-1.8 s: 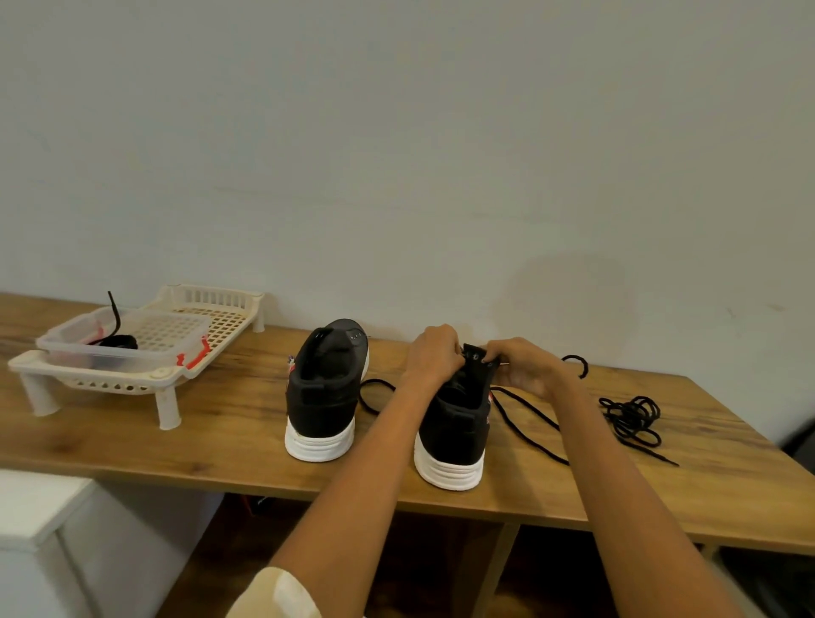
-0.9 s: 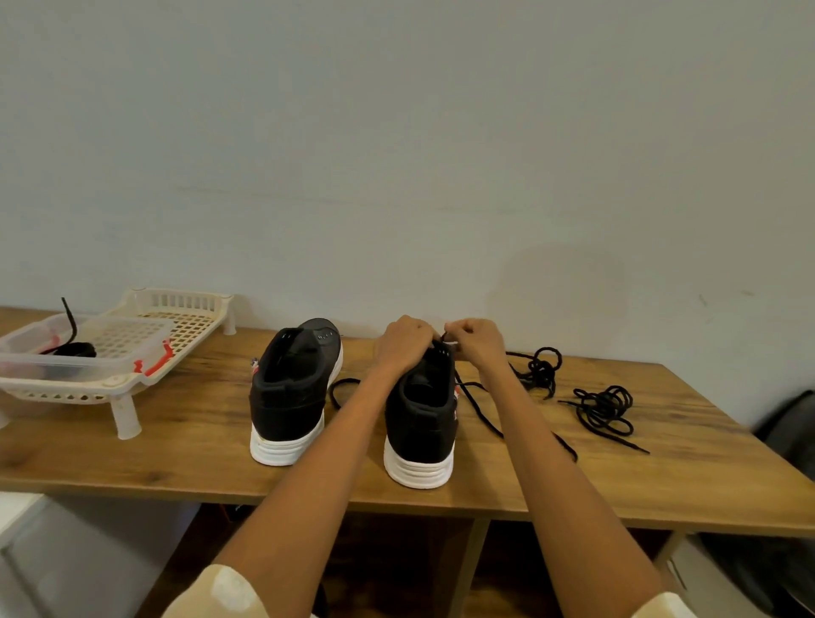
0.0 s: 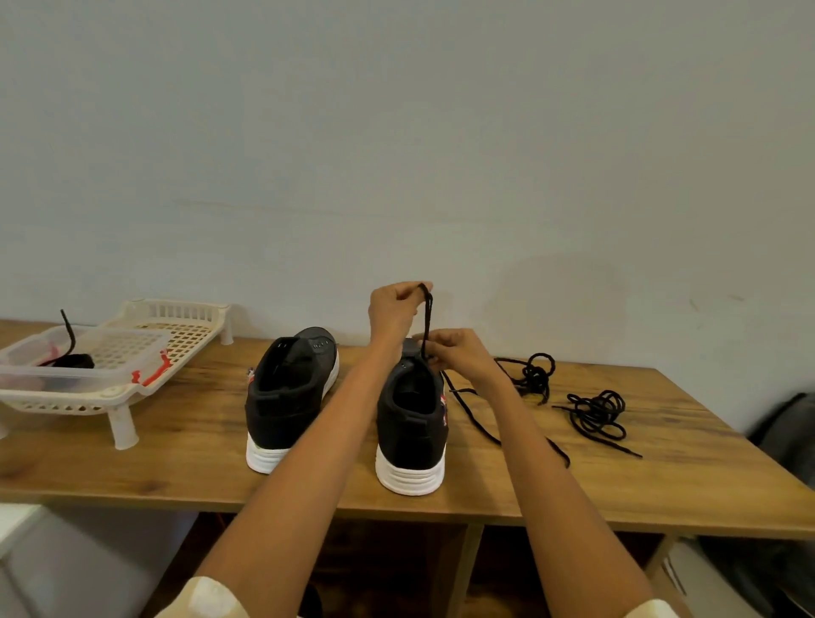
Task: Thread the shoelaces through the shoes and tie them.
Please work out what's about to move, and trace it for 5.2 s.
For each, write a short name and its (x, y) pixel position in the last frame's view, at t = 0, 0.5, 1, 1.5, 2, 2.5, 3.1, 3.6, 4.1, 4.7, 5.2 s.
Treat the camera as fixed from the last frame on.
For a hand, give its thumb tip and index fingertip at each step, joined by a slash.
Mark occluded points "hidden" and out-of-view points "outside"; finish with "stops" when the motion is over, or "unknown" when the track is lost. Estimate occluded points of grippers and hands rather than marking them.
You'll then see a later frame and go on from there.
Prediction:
black shoelace: (427, 331) (440, 314) (434, 346) (440, 356) (502, 409) (393, 345) (387, 326) (393, 302) (398, 331) (409, 337) (429, 358)
left hand: (426, 286)/(428, 284) (434, 340)/(439, 342) (415, 320)/(423, 323) (404, 365)/(396, 366) (366, 366)/(375, 362) (369, 364)/(379, 363) (376, 307)/(385, 314) (397, 343)/(396, 353) (367, 305)/(364, 306) (411, 321)/(415, 318) (408, 350)/(423, 343)
right hand: (424, 343)/(415, 342) (457, 260)/(451, 255) (440, 344)/(431, 348) (450, 349)/(457, 335) (396, 346)/(388, 345) (389, 352)/(398, 342) (390, 333)/(386, 334) (410, 195)/(404, 201) (412, 307)/(410, 314) (406, 330)/(408, 336) (440, 368)/(433, 369)

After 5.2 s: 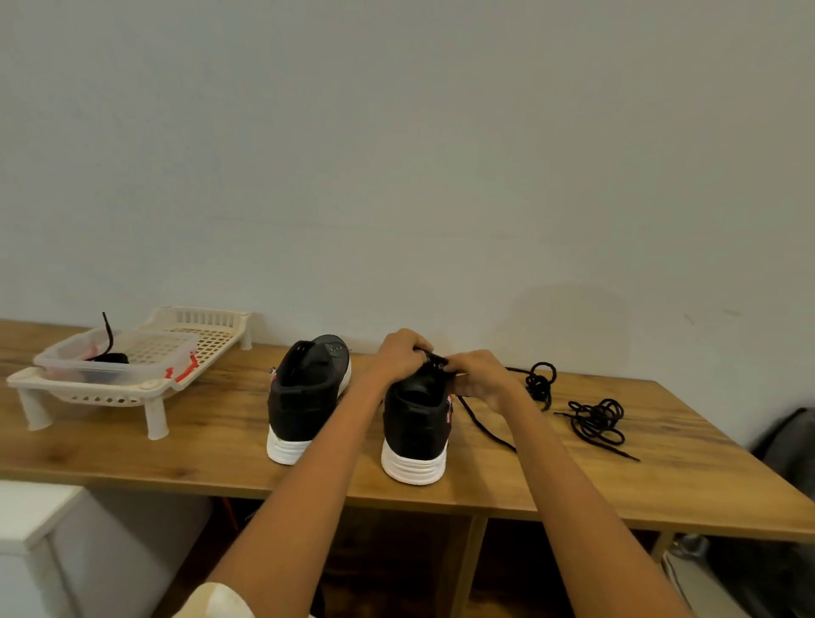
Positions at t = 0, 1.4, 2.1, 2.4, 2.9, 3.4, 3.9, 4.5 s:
black shoelace: (437, 363) (447, 342) (447, 335) (451, 347) (429, 354) (392, 358) (395, 357) (398, 336)
left hand: (418, 355)/(431, 349) (461, 353)/(451, 363) (440, 303)/(431, 311) (431, 375)/(419, 357) (388, 362)/(393, 358) (383, 363)/(391, 357) (386, 356)/(393, 359) (386, 303)/(396, 303)
right hand: (447, 373)/(441, 374) (472, 293)/(464, 295) (457, 312)/(448, 311) (466, 319)/(460, 318) (434, 339)/(426, 336) (406, 353)/(396, 353) (400, 357)/(402, 349) (396, 325)/(394, 332)

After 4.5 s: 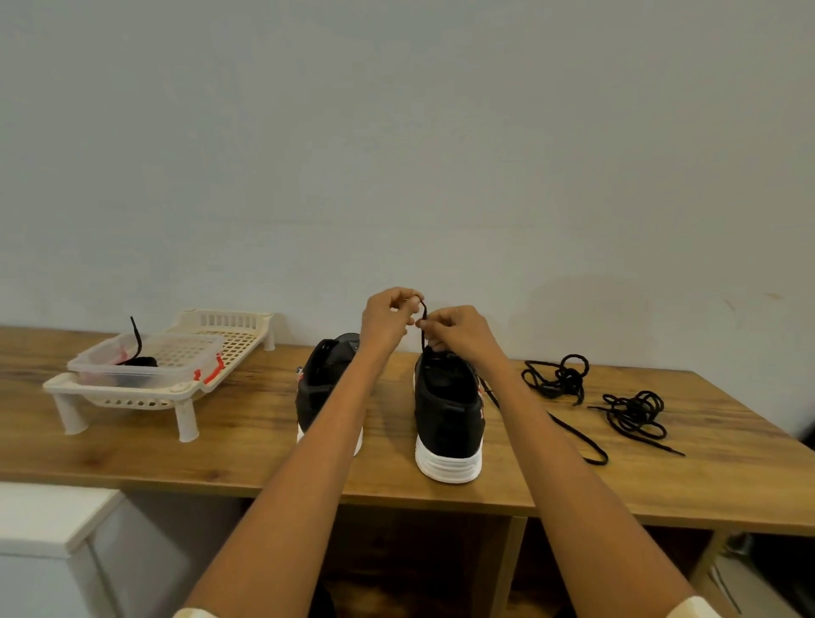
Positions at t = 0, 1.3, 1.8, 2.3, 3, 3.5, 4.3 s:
black shoelace: (424, 331) (449, 353) (482, 373) (425, 354) (424, 358) (424, 343) (422, 317)
left hand: (411, 298)/(422, 297) (388, 326)/(380, 338) (442, 338)/(427, 352) (422, 354)/(420, 358) (420, 353)/(422, 359) (413, 320)/(417, 326) (410, 267)/(409, 270)
right hand: (423, 319)/(420, 327) (510, 384)/(496, 374) (516, 346)/(513, 351) (447, 334)/(443, 332) (435, 354)/(431, 352) (428, 335)/(423, 336) (425, 319)/(428, 329)

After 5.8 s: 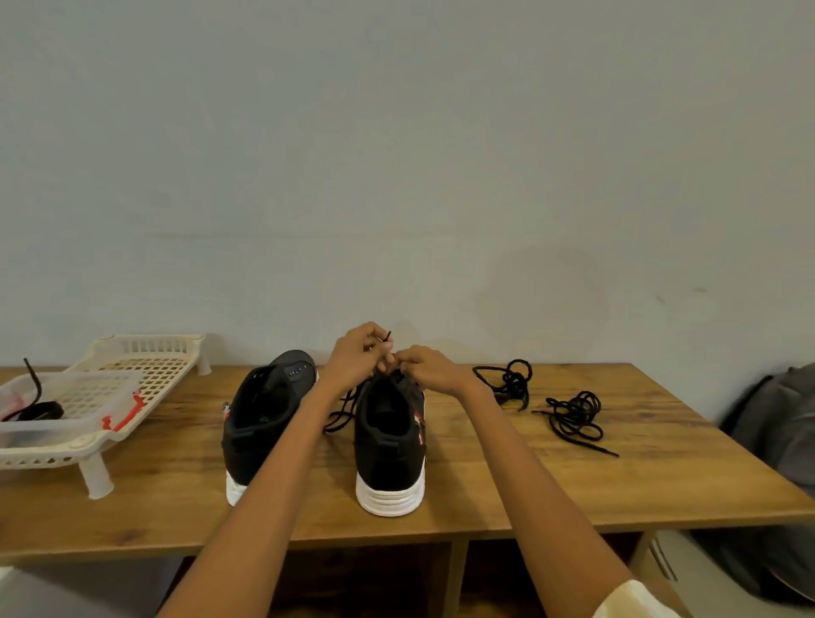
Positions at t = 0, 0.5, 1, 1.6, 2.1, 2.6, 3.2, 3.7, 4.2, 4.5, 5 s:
black shoelace: (382, 363) (398, 366) (401, 367) (413, 374) (411, 371) (403, 337) (417, 330) (401, 343) (416, 364) (409, 364) (356, 383)
left hand: (387, 343)/(387, 345) (395, 359)/(401, 356) (387, 361)/(392, 364) (398, 374)/(400, 374) (401, 370)/(409, 364) (408, 334)/(404, 339) (410, 352)/(414, 347) (412, 314)/(414, 316) (397, 359)/(369, 380) (376, 367)/(366, 378) (357, 371)/(356, 379)
right hand: (408, 369)/(391, 376) (396, 362)/(403, 368) (416, 366)/(416, 367) (414, 363)/(415, 367) (416, 375)/(413, 385) (445, 295)/(439, 298) (438, 279)/(425, 274) (410, 353)/(398, 351) (438, 357)/(435, 366) (422, 327)/(416, 316) (371, 369)/(372, 370)

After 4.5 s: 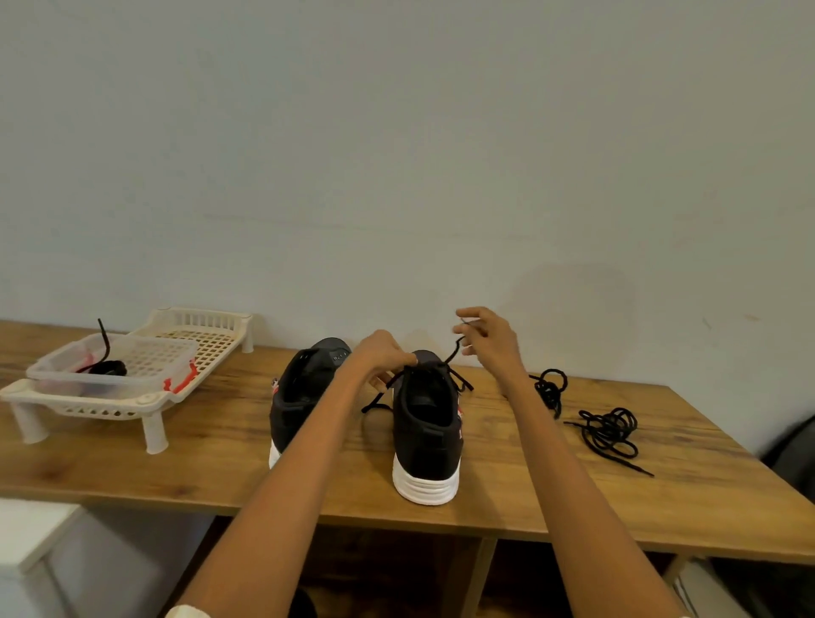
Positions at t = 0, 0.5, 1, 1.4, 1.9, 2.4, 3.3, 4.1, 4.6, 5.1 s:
black shoelace: (448, 361) (395, 373) (392, 372) (406, 351) (415, 323) (400, 322) (394, 374) (447, 369) (455, 367) (447, 329)
left hand: (416, 360)/(405, 370) (398, 362)/(395, 370) (396, 361)/(397, 372) (402, 326)/(406, 333) (417, 347)/(409, 360) (369, 278)/(377, 274) (424, 332)/(426, 334) (440, 375)/(444, 367) (440, 360)/(452, 357) (446, 313)/(447, 322)
right hand: (465, 325)/(459, 315) (411, 362)/(411, 363) (412, 364)/(413, 362) (409, 341)/(406, 344) (450, 263)/(438, 258) (401, 314)/(393, 324) (409, 348)/(421, 362) (455, 382)/(450, 381) (460, 363)/(455, 368) (473, 340)/(468, 333)

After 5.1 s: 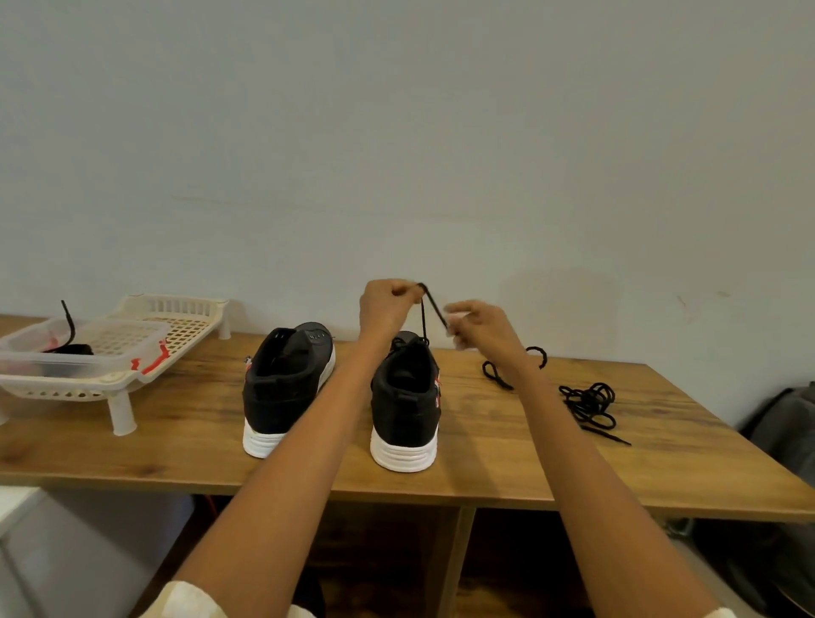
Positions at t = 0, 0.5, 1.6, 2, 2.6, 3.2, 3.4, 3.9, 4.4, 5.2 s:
black shoelace: (424, 303) (450, 295) (429, 337) (433, 340) (416, 345) (405, 345) (402, 344) (406, 346) (408, 348) (418, 347)
left hand: (422, 287)/(424, 297) (436, 338)/(437, 337) (377, 343)/(385, 352) (341, 319)/(342, 312) (380, 349)/(392, 348) (379, 332)/(382, 337) (382, 336)/(380, 335) (392, 346)/(396, 349) stops
right hand: (450, 314)/(446, 308) (473, 249)/(461, 244) (433, 333)/(427, 333) (451, 324)/(444, 326) (466, 358)/(458, 352) (427, 345)/(420, 342) (423, 343)/(415, 342) (422, 351)/(421, 351) (420, 347)/(418, 347) (443, 340)/(438, 337)

